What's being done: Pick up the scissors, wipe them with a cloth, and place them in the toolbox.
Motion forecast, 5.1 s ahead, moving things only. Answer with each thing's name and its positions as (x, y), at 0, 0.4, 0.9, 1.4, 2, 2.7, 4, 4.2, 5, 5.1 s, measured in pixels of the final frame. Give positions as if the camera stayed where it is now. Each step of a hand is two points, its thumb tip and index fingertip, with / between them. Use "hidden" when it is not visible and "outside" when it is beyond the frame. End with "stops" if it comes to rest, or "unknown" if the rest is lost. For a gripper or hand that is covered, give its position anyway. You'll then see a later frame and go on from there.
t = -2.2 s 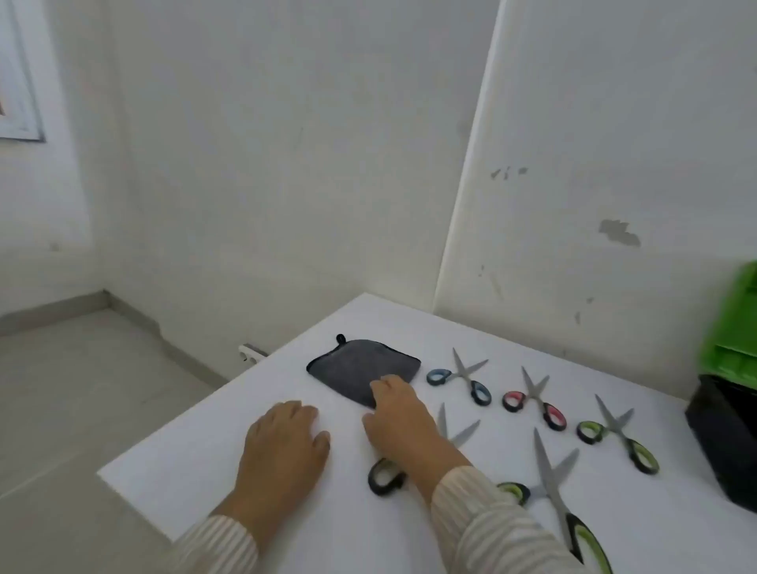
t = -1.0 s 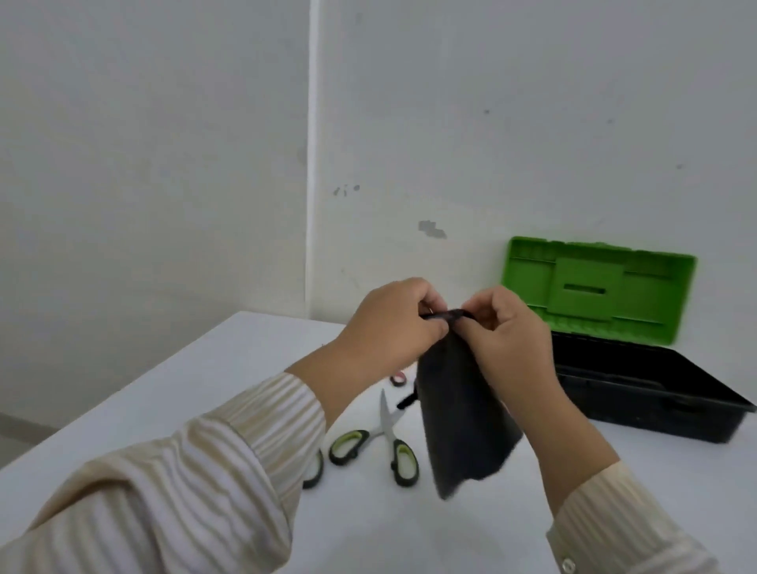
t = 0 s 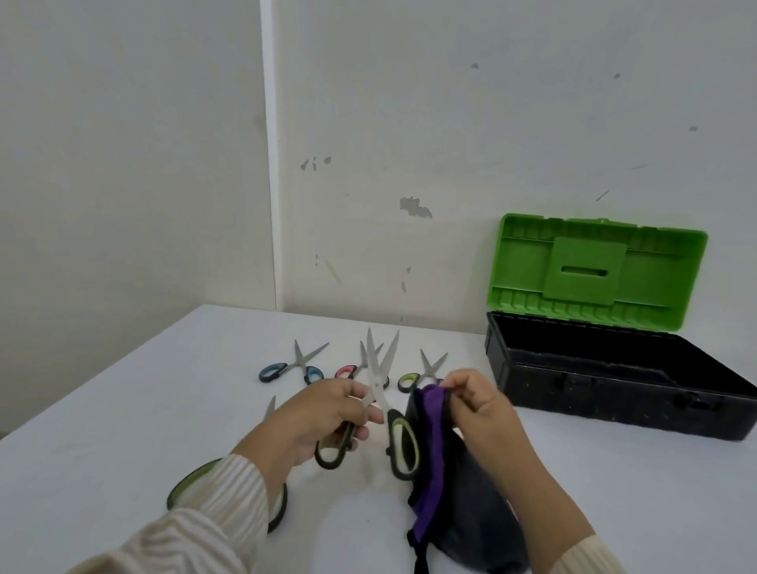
dark grey and purple cloth: (461, 491) (454, 489) (442, 459) (439, 464) (474, 454) (441, 451) (465, 465) (483, 435) (429, 433) (443, 445)
large black and green scissors: (377, 399) (394, 403) (398, 429) (405, 436) (409, 436) (407, 432) (373, 393) (386, 421) (401, 428) (406, 429)
left hand: (361, 421)/(373, 403) (390, 411)/(393, 412) (402, 427)/(401, 446) (408, 431)/(406, 453) (407, 432)/(404, 455) (409, 434)/(403, 458) (368, 386)/(378, 394) (388, 411)/(393, 419) (402, 448)/(405, 439) (401, 446)/(419, 424)
right hand: (446, 401)/(436, 392) (437, 433)/(432, 419) (419, 410)/(406, 411) (415, 406)/(406, 409) (463, 381)/(452, 378) (428, 406)/(418, 407) (436, 421)/(423, 421) (489, 381)/(481, 363) (422, 426)/(410, 418) (436, 415)/(424, 411)

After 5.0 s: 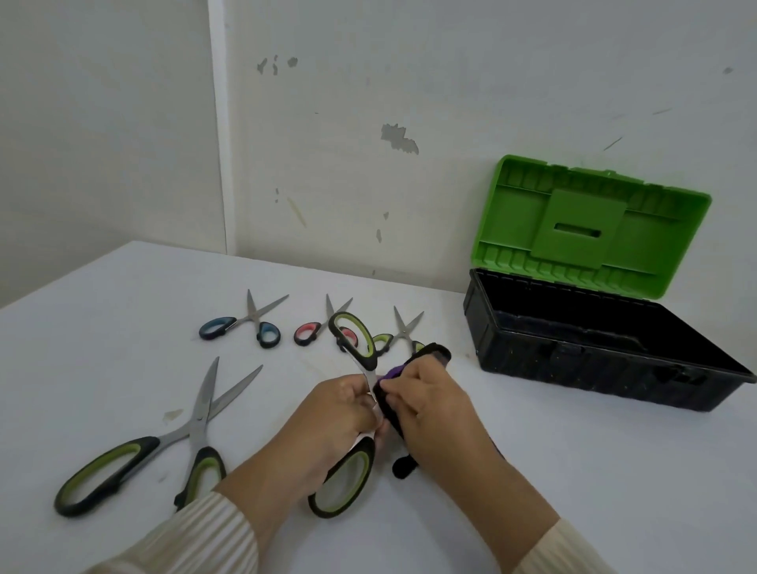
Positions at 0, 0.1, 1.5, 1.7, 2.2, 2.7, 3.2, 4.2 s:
dark grey and purple cloth: (405, 408) (420, 421) (452, 456) (451, 454) (464, 421) (410, 401) (467, 419) (417, 446)
large black and green scissors: (373, 402) (377, 403) (375, 361) (363, 361) (374, 392) (384, 397) (389, 404) (364, 366)
left hand: (372, 426)/(376, 418) (371, 424)/(394, 399) (350, 380)/(380, 344) (360, 373)/(338, 381) (374, 388)/(372, 410) (387, 401)/(376, 430) (390, 401)/(376, 433) (367, 371)/(377, 378)
right hand: (397, 399)/(383, 390) (414, 387)/(400, 382) (425, 382)/(419, 397) (426, 376)/(421, 397) (451, 355)/(443, 329) (402, 371)/(389, 369) (474, 354)/(457, 340) (383, 394)/(374, 398)

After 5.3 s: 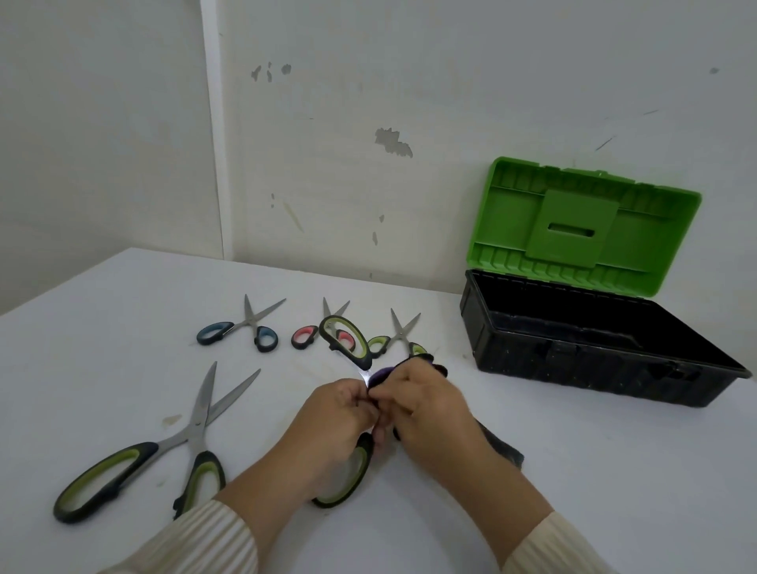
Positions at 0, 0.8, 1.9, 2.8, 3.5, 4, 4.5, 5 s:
dark grey and purple cloth: (432, 414) (460, 424) (424, 442) (424, 442) (424, 442) (424, 442) (421, 437) (408, 444)
large black and green scissors: (368, 396) (379, 397) (400, 341) (541, 337) (516, 320) (521, 325) stops
large black and green scissors: (189, 436) (189, 436) (189, 436) (189, 436) (189, 436) (189, 436) (200, 427) (268, 372)
left hand: (366, 416)/(381, 419) (366, 411)/(376, 409) (363, 363)/(376, 345) (484, 379)/(486, 362) (502, 394)/(485, 359) (394, 323)/(421, 313) (166, 441)/(172, 426) (250, 399)/(256, 390)
right hand: (389, 399)/(380, 397) (462, 350)/(450, 342) (396, 373)/(387, 380) (554, 344)/(542, 346) (525, 319)/(531, 325) (452, 364)/(446, 363) (388, 401)/(362, 362) (354, 392)/(347, 408)

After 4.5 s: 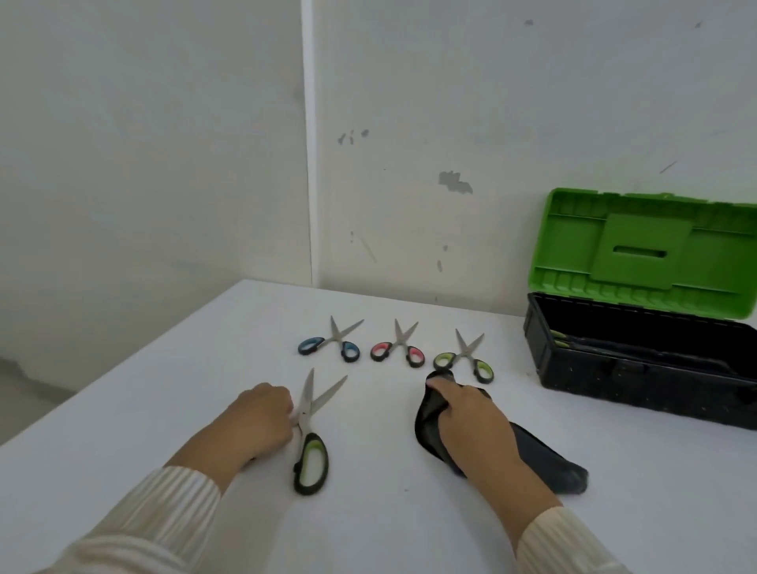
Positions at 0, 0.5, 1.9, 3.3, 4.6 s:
dark grey and purple cloth: (485, 440) (472, 440) (480, 419) (478, 449) (476, 421)
large black and green scissors: (299, 420) (353, 378) (432, 424) (436, 368) (427, 404)
left hand: (282, 423)/(284, 414) (344, 393)/(348, 386) (429, 406)/(427, 422) (381, 333)/(415, 365) (426, 415)/(443, 415)
right hand: (454, 404)/(431, 370) (426, 391)/(420, 404) (443, 381)/(438, 377) (457, 372)/(463, 401) (434, 391)/(424, 384)

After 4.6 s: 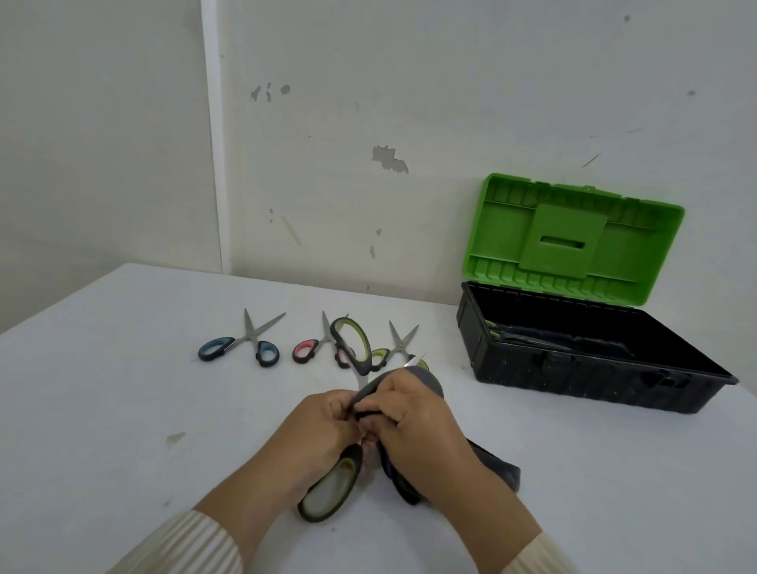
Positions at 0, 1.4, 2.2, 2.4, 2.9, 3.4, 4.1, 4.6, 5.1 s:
dark grey and purple cloth: (414, 432) (424, 446) (429, 468) (429, 468) (436, 464) (415, 431) (418, 433) (418, 441) (434, 434)
large black and green scissors: (358, 412) (366, 411) (347, 381) (339, 371) (338, 393) (357, 419) (366, 426) (360, 421) (367, 418)
left hand: (359, 431)/(378, 431) (352, 428)/(383, 418) (321, 415)/(350, 376) (333, 379)/(315, 366) (337, 389)/(340, 410) (359, 409)/(346, 439) (366, 418)/(349, 453) (360, 418)/(347, 445) (365, 411)/(348, 444)
right hand: (367, 404)/(356, 396) (393, 386)/(384, 379) (401, 407)/(388, 421) (402, 414)/(392, 422) (413, 403)/(411, 416) (367, 395)/(354, 388) (383, 392)/(372, 385) (368, 410)/(359, 402) (445, 368)/(435, 355)

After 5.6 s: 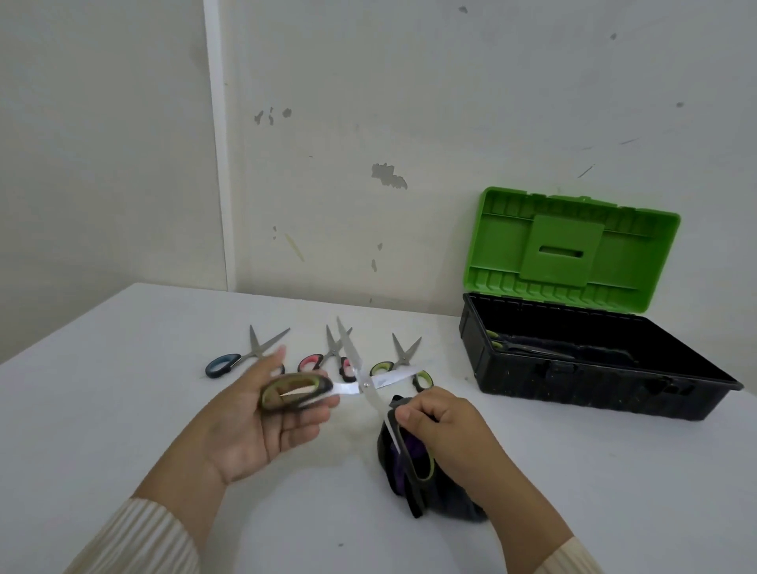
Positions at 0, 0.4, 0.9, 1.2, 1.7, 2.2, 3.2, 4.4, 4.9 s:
dark grey and purple cloth: (426, 473) (434, 477) (443, 448) (424, 466) (431, 465) (427, 462) (450, 452) (438, 483) (438, 483)
large black and green scissors: (363, 388) (343, 386) (358, 413) (376, 418) (379, 420) (377, 420) (361, 403) (398, 367) (417, 397)
left hand: (293, 347)/(331, 386) (351, 403)/(364, 403) (345, 443)/(369, 437) (355, 462)/(388, 445) (355, 458)/(392, 439) (357, 454)/(391, 439) (345, 431)/(373, 412) (367, 396)/(388, 399) (377, 405)/(390, 412)
right hand: (396, 408)/(403, 429) (373, 417)/(371, 429) (434, 381)/(431, 364) (393, 397)/(376, 396) (408, 392)/(392, 391) (399, 388)/(387, 385) (457, 382)/(447, 379) (387, 400)/(387, 414) (441, 398)/(419, 366)

